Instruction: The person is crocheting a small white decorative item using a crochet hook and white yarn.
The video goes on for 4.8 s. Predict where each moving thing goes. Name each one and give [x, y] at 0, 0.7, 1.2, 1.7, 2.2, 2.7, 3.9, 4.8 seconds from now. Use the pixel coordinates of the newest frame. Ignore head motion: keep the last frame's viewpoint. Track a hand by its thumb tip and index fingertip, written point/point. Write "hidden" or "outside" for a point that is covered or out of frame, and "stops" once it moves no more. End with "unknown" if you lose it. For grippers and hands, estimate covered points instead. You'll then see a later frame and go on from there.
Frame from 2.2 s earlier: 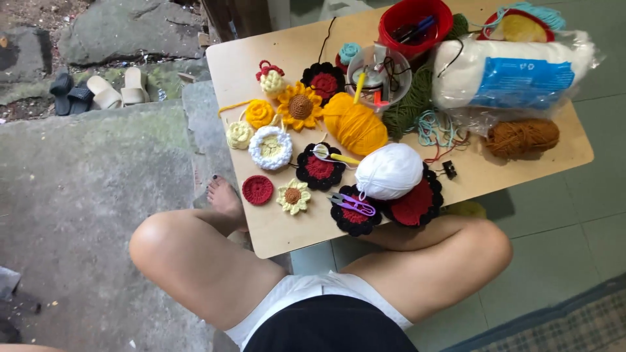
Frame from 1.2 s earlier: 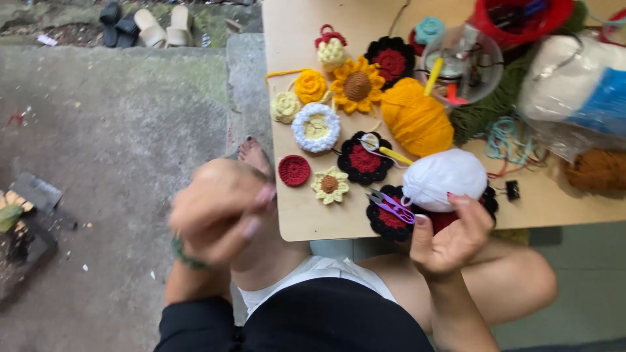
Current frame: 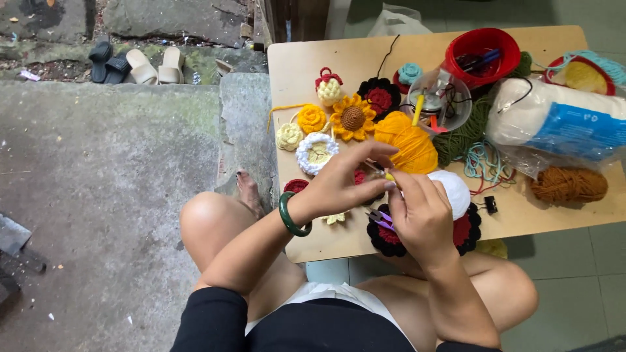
yellow-handled crochet hook: [390, 177] [452, 211] [450, 218] [443, 199] [424, 193] [419, 192] [437, 210] [423, 217]
small white crochet piece with cream center: [379, 172] [416, 198] [421, 194] [401, 182] [392, 184] [388, 182] [386, 181] [392, 174]
left hand: [391, 188]/[397, 147] [414, 196]/[417, 187] [409, 209]/[409, 151] [375, 177]/[387, 161] [392, 186]/[401, 151] [386, 183]/[397, 148] [384, 179]/[394, 152] [390, 177]/[398, 151]
right hand: [392, 183]/[389, 169] [439, 200]/[435, 190] [432, 207]/[437, 200] [435, 195]/[436, 190] [415, 189]/[418, 183] [406, 190]/[412, 183] [417, 195]/[421, 197] [407, 197]/[406, 198]

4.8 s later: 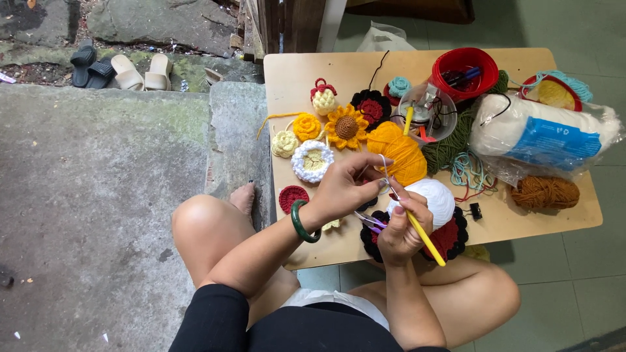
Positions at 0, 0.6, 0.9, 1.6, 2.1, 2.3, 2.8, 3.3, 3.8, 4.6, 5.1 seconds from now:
yellow-handled crochet hook: [415, 222] [398, 230] [423, 221] [408, 227] [422, 227] [415, 232] [417, 228] [434, 218] [425, 227] [433, 225] [436, 228]
small white crochet piece with cream center: [384, 183] [385, 184] [387, 188] [396, 185] [394, 194] [388, 193] [387, 188] [387, 187] [388, 198] [393, 192] [393, 190]
left hand: [382, 185]/[390, 161] [385, 184]/[385, 156] [392, 189]/[390, 156] [394, 185]/[388, 155] [390, 194]/[392, 165] [387, 192]/[390, 162] [386, 187]/[390, 158] [385, 187]/[391, 162] [388, 200]/[400, 172] [398, 195]/[398, 159] [394, 192]/[397, 161]
right hand: [399, 204]/[398, 205] [390, 206]/[388, 202] [408, 201]/[407, 198] [398, 202]/[398, 197] [404, 205]/[404, 200] [399, 212]/[399, 205] [406, 209]/[406, 201] [423, 205]/[421, 198] [411, 215]/[404, 208] [419, 215]/[417, 205] [426, 218]/[419, 211]

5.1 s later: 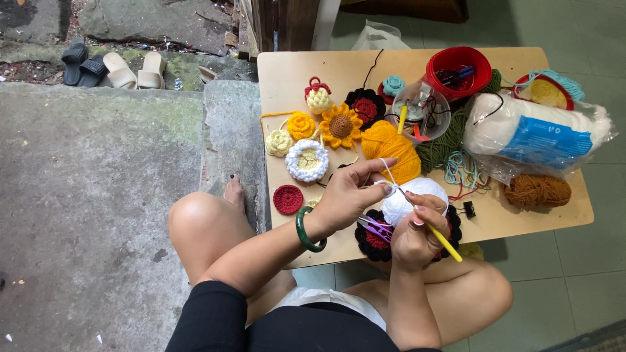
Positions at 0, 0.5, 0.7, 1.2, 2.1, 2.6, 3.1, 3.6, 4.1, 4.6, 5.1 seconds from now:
yellow-handled crochet hook: [430, 227] [436, 221] [436, 227] [440, 221] [442, 228] [434, 234] [431, 236] [427, 240] [423, 239] [435, 238] [437, 227]
small white crochet piece with cream center: [387, 189] [386, 190] [385, 194] [392, 199] [391, 198] [391, 194] [391, 194] [395, 194] [400, 196] [400, 202] [390, 191]
left hand: [389, 191]/[392, 160] [387, 193]/[392, 161] [385, 197]/[394, 165] [392, 203]/[403, 173] [390, 197]/[397, 170] [389, 193]/[393, 168] [389, 192]/[398, 168] [395, 194]/[393, 163] [401, 197]/[393, 162] [397, 203]/[397, 169] [386, 191]/[392, 157]
right hand: [420, 217]/[413, 210] [432, 215]/[424, 208] [425, 218]/[417, 213] [432, 216]/[424, 210] [430, 222]/[418, 214] [421, 221]/[412, 213] [415, 219]/[406, 213] [411, 222]/[406, 214] [409, 219]/[405, 212] [421, 224]/[414, 215] [435, 218]/[422, 208]

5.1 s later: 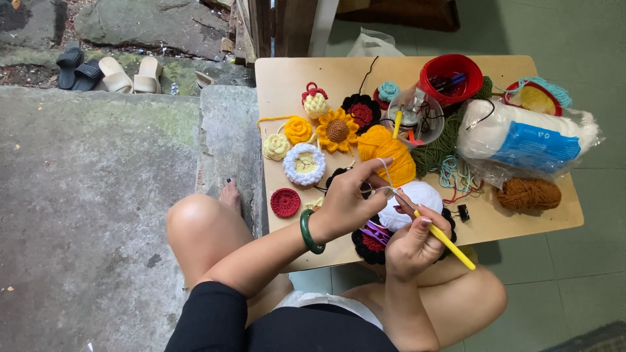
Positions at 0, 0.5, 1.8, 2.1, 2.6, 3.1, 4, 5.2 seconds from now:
small white crochet piece with cream center: [387, 194] [386, 205] [386, 200] [384, 199] [381, 200] [391, 210] [392, 205] [396, 202]
left hand: [383, 194]/[390, 160] [385, 206]/[396, 175] [388, 205]/[395, 169] [383, 201]/[394, 169] [379, 201]/[396, 172] [390, 212]/[403, 181] [390, 205]/[398, 173] [392, 203]/[393, 169]
right hand: [431, 221]/[419, 210] [409, 227]/[400, 219] [427, 232]/[420, 223] [426, 231]/[418, 224] [426, 228]/[416, 222] [422, 225]/[416, 215] [437, 218]/[428, 211] [430, 223]/[419, 215]

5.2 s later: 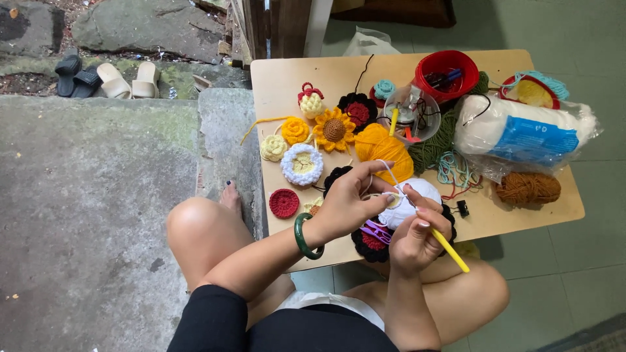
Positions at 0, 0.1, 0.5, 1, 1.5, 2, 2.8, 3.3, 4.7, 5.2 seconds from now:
yellow-handled crochet hook: [435, 233] [434, 231] [432, 212] [438, 217] [443, 233] [440, 234] [427, 246] [420, 246] [437, 234] [410, 246]
left hand: [389, 201]/[390, 166] [389, 200]/[388, 160] [392, 204]/[389, 153] [389, 205]/[389, 154] [388, 201]/[388, 152] [387, 201]/[387, 153] [392, 203]/[383, 153] [395, 202]/[384, 154] [389, 204]/[388, 148] [395, 209]/[392, 154]
right hand: [426, 220]/[416, 212] [427, 219]/[418, 213] [436, 213]/[427, 208] [441, 217]/[431, 213] [433, 233]/[421, 222] [430, 230]/[419, 222] [416, 232]/[409, 223] [408, 228]/[404, 222] [430, 230]/[421, 218] [397, 229]/[392, 222]

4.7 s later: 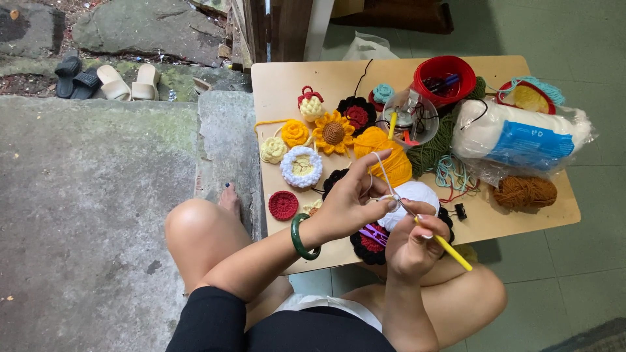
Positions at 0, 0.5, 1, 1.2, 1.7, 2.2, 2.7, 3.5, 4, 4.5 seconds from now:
yellow-handled crochet hook: [435, 236] [409, 248] [414, 247] [424, 241] [429, 236] [432, 237] [431, 235] [434, 236] [437, 228] [435, 223]
small white crochet piece with cream center: [390, 203] [392, 207] [399, 212] [398, 214] [389, 202] [392, 200] [389, 199] [384, 199] [387, 202] [397, 210]
left hand: [388, 206]/[387, 150] [394, 210]/[392, 156] [398, 218]/[401, 164] [400, 217]/[400, 168] [390, 205]/[384, 152] [393, 203]/[386, 151] [390, 200]/[384, 153] [383, 200]/[383, 159] [387, 204]/[391, 161] [393, 210]/[396, 163]
right hand: [429, 232]/[420, 220] [396, 231]/[391, 223] [401, 213]/[402, 219] [409, 222]/[414, 222] [417, 231]/[416, 219] [423, 230]/[420, 220] [424, 227]/[418, 222] [424, 228]/[415, 223] [431, 224]/[423, 218] [430, 219]/[422, 215]

